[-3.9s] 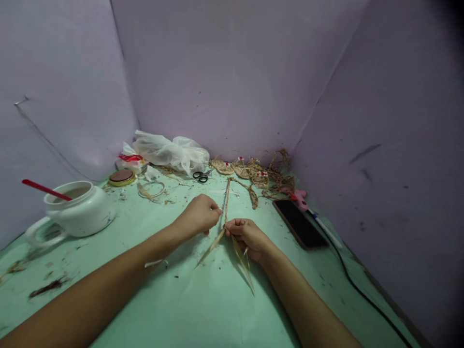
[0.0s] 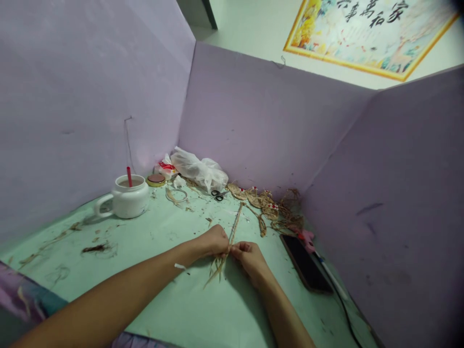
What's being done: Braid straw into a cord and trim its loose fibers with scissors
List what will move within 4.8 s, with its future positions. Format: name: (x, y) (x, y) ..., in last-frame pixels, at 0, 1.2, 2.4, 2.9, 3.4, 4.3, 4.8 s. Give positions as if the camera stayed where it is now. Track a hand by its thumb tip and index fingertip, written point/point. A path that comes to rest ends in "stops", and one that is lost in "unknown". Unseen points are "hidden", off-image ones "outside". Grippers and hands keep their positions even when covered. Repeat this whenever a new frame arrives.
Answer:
right hand: (229, 248)/(232, 253) (231, 251)/(231, 254) (234, 258)/(237, 265) (243, 240)/(242, 246) (234, 252)/(238, 256) (234, 248)/(236, 255) (235, 252)/(232, 256)

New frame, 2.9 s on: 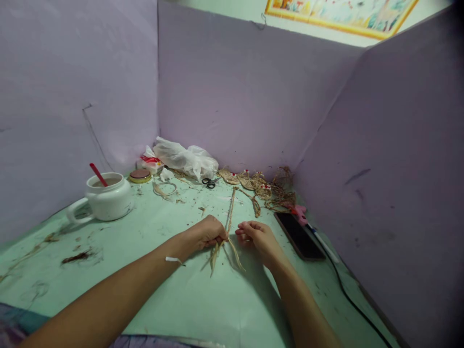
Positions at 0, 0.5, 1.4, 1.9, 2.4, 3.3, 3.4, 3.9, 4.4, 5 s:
left hand: (227, 238)/(224, 238) (223, 241)/(224, 242) (224, 234)/(227, 238) (228, 241)/(224, 242) (227, 241)/(223, 242) (223, 243)/(223, 245) (221, 244)/(222, 246) (228, 244)/(225, 248) (225, 245)/(225, 245) (227, 243)/(224, 243)
right hand: (237, 225)/(236, 231) (229, 237)/(233, 241) (227, 234)/(231, 240) (230, 237)/(227, 241) (228, 248)/(228, 254) (229, 239)/(235, 244) (229, 240)/(234, 244) (229, 243)/(230, 242) (227, 243)/(228, 245) (230, 250)/(227, 255)

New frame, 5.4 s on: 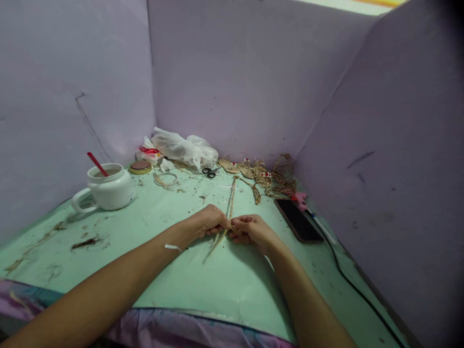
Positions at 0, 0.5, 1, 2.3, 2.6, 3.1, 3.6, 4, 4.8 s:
left hand: (229, 226)/(227, 228) (224, 234)/(224, 236) (224, 220)/(225, 226) (227, 229)/(225, 231) (223, 233)/(223, 234) (223, 234)/(223, 236) (228, 239)/(219, 241) (227, 228)/(229, 234) (231, 230)/(228, 231)
right hand: (232, 221)/(231, 225) (228, 227)/(231, 228) (226, 226)/(228, 227) (228, 221)/(229, 225) (226, 230)/(230, 235) (229, 230)/(229, 231) stops

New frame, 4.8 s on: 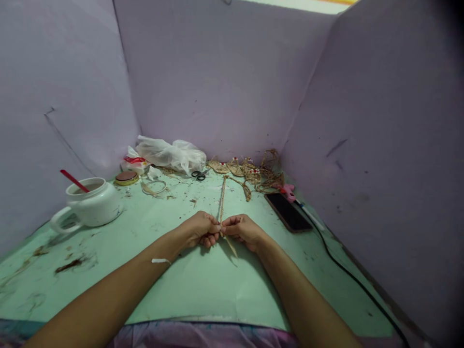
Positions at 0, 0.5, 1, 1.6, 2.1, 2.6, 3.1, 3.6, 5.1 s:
braided straw cord: (221, 206) (222, 207) (221, 207) (210, 197) (218, 178) (225, 170) (228, 171) (226, 167) (227, 172)
left hand: (222, 231)/(220, 232) (219, 234)/(218, 233) (220, 231)/(215, 230) (206, 214)/(203, 218) (174, 181)/(173, 180) (204, 174)/(201, 181) (208, 185)/(212, 187) (220, 169)/(217, 174) (219, 177)/(220, 181)
right hand: (220, 230)/(221, 230) (225, 234)/(223, 234) (220, 238)/(220, 242) (208, 213)/(206, 215) (204, 193)/(204, 197) (215, 178)/(214, 183) (211, 186)/(211, 189) (217, 174)/(217, 179) (218, 176)/(219, 178)

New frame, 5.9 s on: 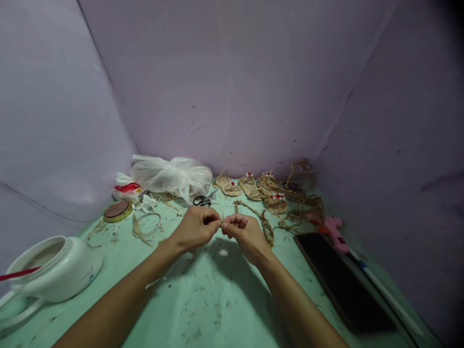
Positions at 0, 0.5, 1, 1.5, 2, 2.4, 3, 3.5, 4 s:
left hand: (219, 223)/(221, 229) (218, 226)/(218, 232) (218, 226)/(218, 232) (222, 227)/(219, 229) (214, 224)/(215, 226) (213, 220)/(213, 223) (216, 217)/(214, 224) (207, 209)/(208, 217) (207, 208)/(216, 202)

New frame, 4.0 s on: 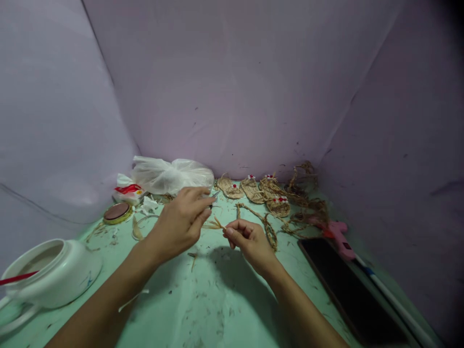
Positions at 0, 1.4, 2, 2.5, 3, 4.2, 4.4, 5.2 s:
braided straw cord: (236, 223) (238, 267) (238, 267) (238, 267) (238, 267) (238, 267) (238, 267) (246, 264)
left hand: (210, 212)/(219, 206) (231, 253)/(220, 265) (227, 250)/(222, 259) (226, 248)/(222, 256) (224, 245)/(218, 237) (223, 241)/(219, 256) stops
right hand: (224, 228)/(225, 235) (298, 195)/(299, 197) (335, 188)/(336, 186) outside unknown

